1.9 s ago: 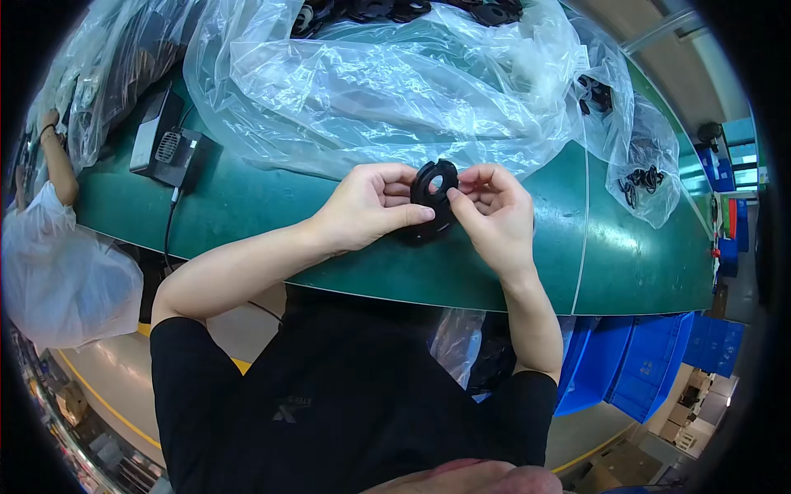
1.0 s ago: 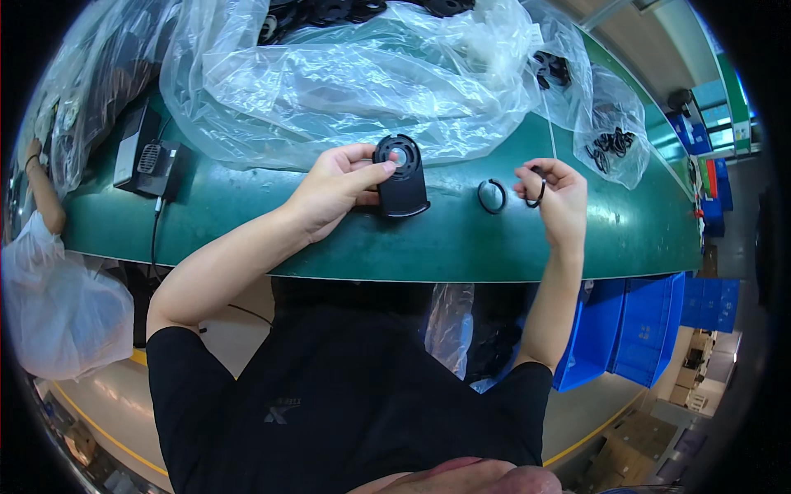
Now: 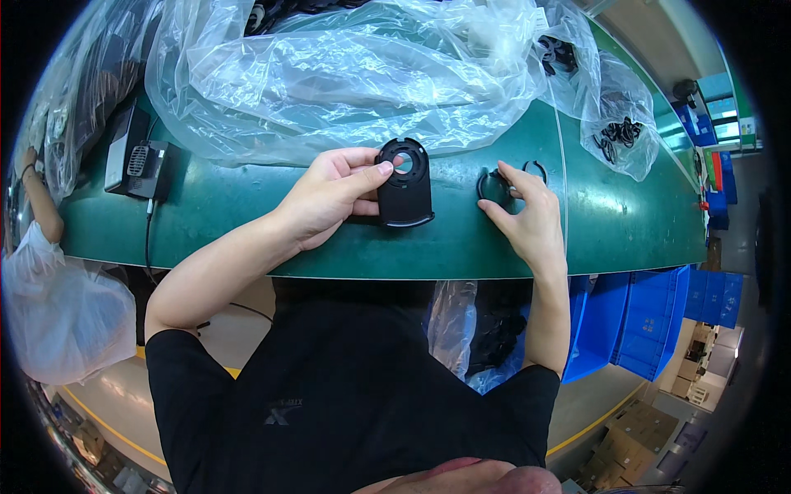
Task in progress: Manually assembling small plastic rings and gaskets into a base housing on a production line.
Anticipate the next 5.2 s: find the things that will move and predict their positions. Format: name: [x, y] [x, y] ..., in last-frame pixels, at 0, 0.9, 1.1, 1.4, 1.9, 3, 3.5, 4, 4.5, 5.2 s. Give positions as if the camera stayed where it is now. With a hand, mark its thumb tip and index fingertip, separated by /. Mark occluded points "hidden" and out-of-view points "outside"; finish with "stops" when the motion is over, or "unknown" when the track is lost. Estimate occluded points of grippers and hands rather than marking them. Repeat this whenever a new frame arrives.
black plastic base housing: [404, 185] [416, 199] [416, 200] [415, 198] [405, 195] [404, 199] [412, 199] [408, 213] [409, 200] [408, 199]
black split ring: [493, 188] [416, 174] [415, 174] [413, 178] [442, 199] [442, 199] [442, 199] [451, 196] [458, 194] [415, 179]
flat black round gasket: [402, 162] [419, 177] [419, 178] [417, 178] [405, 172] [464, 196] [475, 198] [413, 188] [410, 178] [414, 177]
left hand: [391, 163]/[407, 165] [398, 182]/[419, 165] [399, 183]/[421, 163] [400, 183]/[424, 169] [392, 169]/[411, 167] [400, 181]/[411, 168] [400, 185]/[412, 166] [403, 197]/[413, 184] [398, 183]/[411, 172] [398, 183]/[419, 169]
right hand: [489, 202]/[505, 163] [418, 195]/[442, 138] [419, 196]/[439, 140] [419, 198]/[436, 145] [445, 195]/[464, 152] [459, 195]/[461, 187] [474, 194]/[477, 175] [424, 185]/[429, 156] [461, 214]/[475, 170] [422, 205]/[442, 151]

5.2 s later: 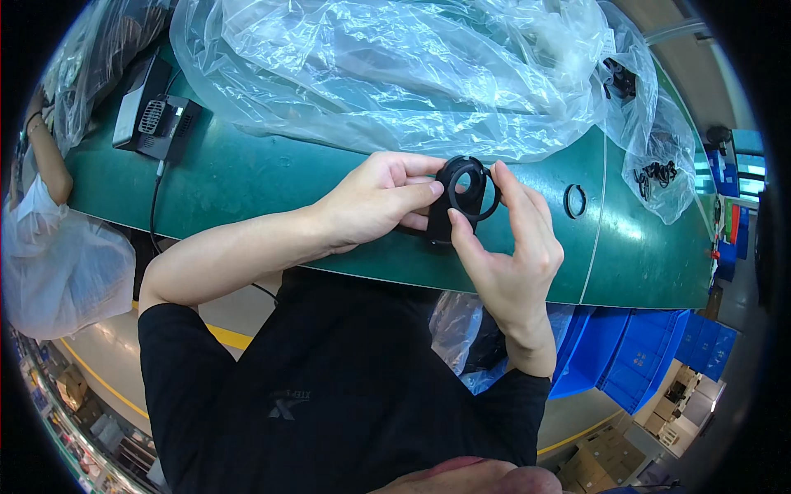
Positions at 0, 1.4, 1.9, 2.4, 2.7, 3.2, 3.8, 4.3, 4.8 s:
black plastic base housing: [452, 204] [446, 240] [442, 240] [444, 235] [441, 232] [441, 226] [445, 199] [450, 203] [453, 202]
black split ring: [475, 193] [464, 220] [458, 221] [462, 216] [459, 214] [457, 206] [455, 177] [463, 186] [467, 187]
flat black round gasket: [462, 182] [465, 221] [459, 222] [463, 216] [460, 215] [458, 207] [454, 176] [458, 184] [461, 183]
left hand: [446, 186]/[467, 173] [452, 210]/[460, 199] [445, 208]/[452, 206] [450, 208]/[457, 198] [441, 204]/[444, 196] [445, 190]/[452, 196] [447, 196]/[458, 169] [445, 209]/[459, 178] [444, 206]/[457, 179]
right hand: [468, 215]/[503, 164] [467, 201]/[465, 192] [458, 202]/[455, 196] [470, 195]/[464, 186] [461, 197]/[458, 187] [462, 190]/[457, 176] [468, 198]/[488, 166] [468, 210]/[480, 194] [464, 208]/[486, 186]

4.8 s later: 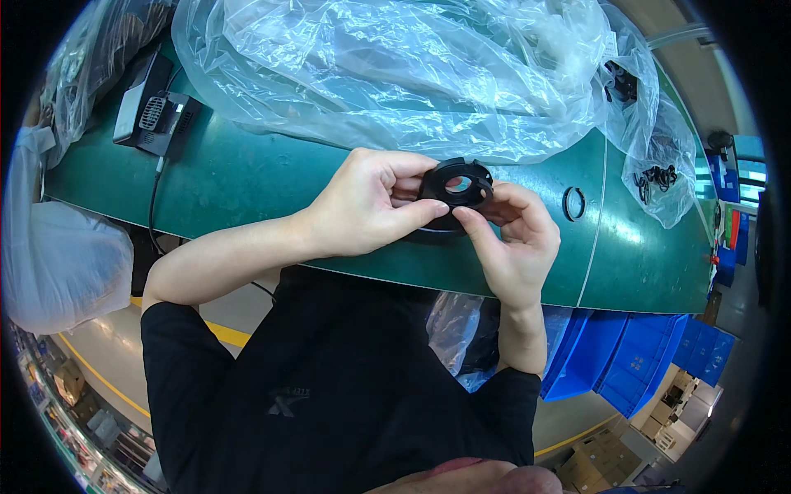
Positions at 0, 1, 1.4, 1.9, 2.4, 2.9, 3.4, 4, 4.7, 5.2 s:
black plastic base housing: [450, 203] [444, 198] [446, 197] [456, 203] [448, 207] [448, 201] [439, 228] [439, 239] [435, 243] [468, 230]
black split ring: [463, 188] [453, 174] [458, 185] [467, 197] [461, 194] [457, 183] [441, 197] [437, 211] [436, 217] [469, 207]
flat black round gasket: [459, 184] [452, 173] [453, 181] [462, 192] [456, 192] [454, 183] hidden hidden hidden [469, 208]
left hand: [441, 207]/[455, 179] [440, 197]/[454, 165] [437, 202]/[452, 170] [438, 211]/[454, 182] [437, 216]/[452, 187] [440, 213]/[454, 174] [443, 205]/[458, 179] [443, 207]/[458, 194] [434, 205]/[444, 198] [450, 215]/[469, 199]
right hand: [461, 209]/[483, 187] [466, 199]/[483, 166] [464, 210]/[475, 192] [461, 223]/[472, 208] [461, 219]/[482, 200] [466, 207]/[480, 171] [468, 207]/[473, 199] [458, 211]/[459, 197] [452, 212]/[455, 207] [486, 196]/[478, 188]

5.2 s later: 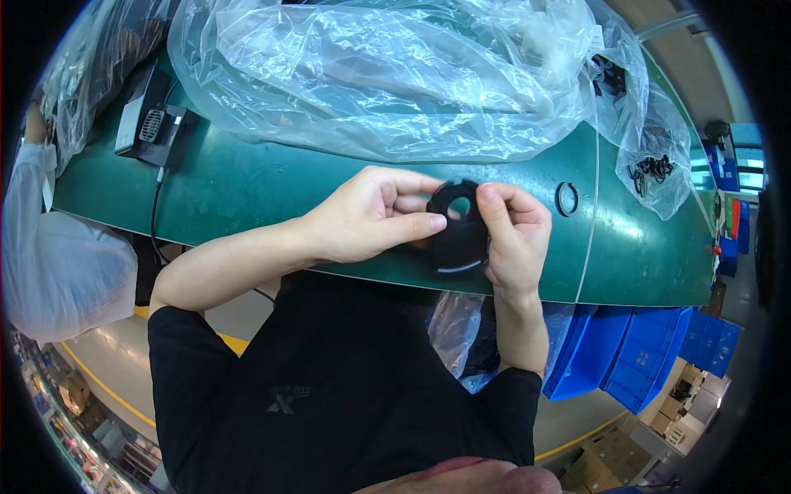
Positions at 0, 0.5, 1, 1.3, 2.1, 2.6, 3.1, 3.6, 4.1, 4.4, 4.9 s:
black plastic base housing: [459, 228] [458, 221] [452, 254] [448, 308] hidden hidden hidden hidden hidden hidden hidden
black plastic base housing: hidden hidden hidden hidden hidden hidden hidden hidden outside outside [554, 47]
black split ring: [459, 206] [459, 199] [455, 230] hidden hidden hidden hidden hidden hidden hidden hidden
flat black round gasket: [459, 207] [459, 200] [455, 232] hidden hidden hidden hidden hidden hidden hidden hidden
left hand: [439, 214]/[458, 199] [437, 214]/[455, 199] [445, 220]/[451, 234] [433, 251]/[449, 251] [417, 234]/[437, 207] outside outside [406, 6]/outside outside [412, 4]/outside [508, 36]/[503, 46]
right hand: [474, 195]/[467, 188] [471, 199]/[482, 170] [477, 220]/[468, 203] [466, 314]/[469, 299] [495, 341]/[492, 340] [500, 339]/[498, 314] [483, 331]/[482, 307] [477, 328]/[475, 300] [473, 329]/[470, 301] [470, 330]/[467, 301] [522, 291]/[536, 254]

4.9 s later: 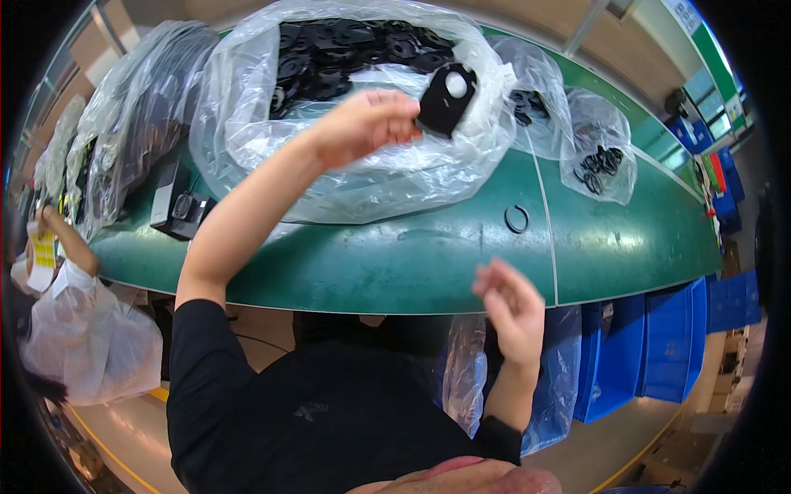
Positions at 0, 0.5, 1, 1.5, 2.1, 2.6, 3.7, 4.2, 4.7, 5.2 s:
black plastic base housing: [446, 100] [431, 254] [409, 247] [400, 235] [414, 249] [409, 250] [420, 248] [414, 255] [414, 276] [412, 282]
black split ring: [515, 219] [515, 219] [515, 219] [515, 219] [515, 219] [515, 216] [420, 229] [412, 236] [422, 257] [419, 264]
flat black round gasket: hidden hidden [535, 125] [519, 139] [416, 229] [409, 232] [423, 232] [417, 239] [426, 260] [423, 267]
left hand: [411, 106]/[412, 114] [423, 239]/[434, 236] [404, 223]/[414, 227] [392, 213]/[405, 218] [409, 234]/[424, 219] [402, 228]/[416, 226] [407, 237]/[428, 227] [409, 234]/[429, 236] [412, 254]/[424, 248] [407, 258]/[414, 257]
right hand: [485, 298]/[489, 265] [451, 256]/[448, 241] [531, 126]/[536, 118] [528, 139]/[524, 141] [431, 226]/[438, 216] [510, 220]/[522, 201] [420, 247]/[439, 204] [416, 256]/[426, 219] [431, 239]/[429, 238] [420, 254]/[419, 247]

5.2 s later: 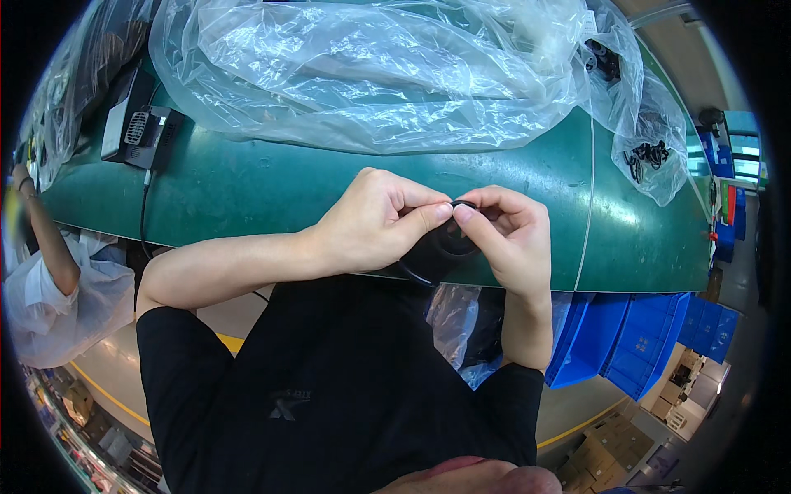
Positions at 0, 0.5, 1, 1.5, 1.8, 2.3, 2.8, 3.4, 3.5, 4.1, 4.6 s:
black plastic base housing: [440, 246] [440, 246] [435, 246] [436, 244] [442, 246] [447, 218] [453, 219] [457, 224] [455, 223] [452, 224] [443, 245]
black split ring: [457, 228] [456, 230] [450, 229] [451, 229] [459, 230] [458, 199] [468, 209] [469, 218] [466, 215] [461, 212] [449, 218]
flat black round gasket: [457, 230] [456, 232] [450, 230] [451, 230] [459, 230] [458, 199] [463, 204] [465, 215] [463, 212] [459, 211] hidden
left hand: [440, 214]/[445, 211] [444, 222]/[451, 212] [439, 215]/[443, 209] [437, 213]/[443, 209] [445, 216]/[452, 211] [447, 219]/[459, 191] [445, 223]/[461, 191] [445, 233]/[463, 204] [444, 232]/[461, 205] [437, 233]/[452, 204] [448, 234]/[467, 205]
right hand: [459, 213]/[457, 201] [466, 216]/[462, 201] [458, 213]/[454, 202] [456, 208]/[449, 200] [466, 199]/[456, 190] [463, 219]/[486, 185] [463, 234]/[477, 223] [470, 239]/[489, 228] [470, 238]/[486, 228] [466, 232]/[491, 190] [472, 228]/[482, 221]

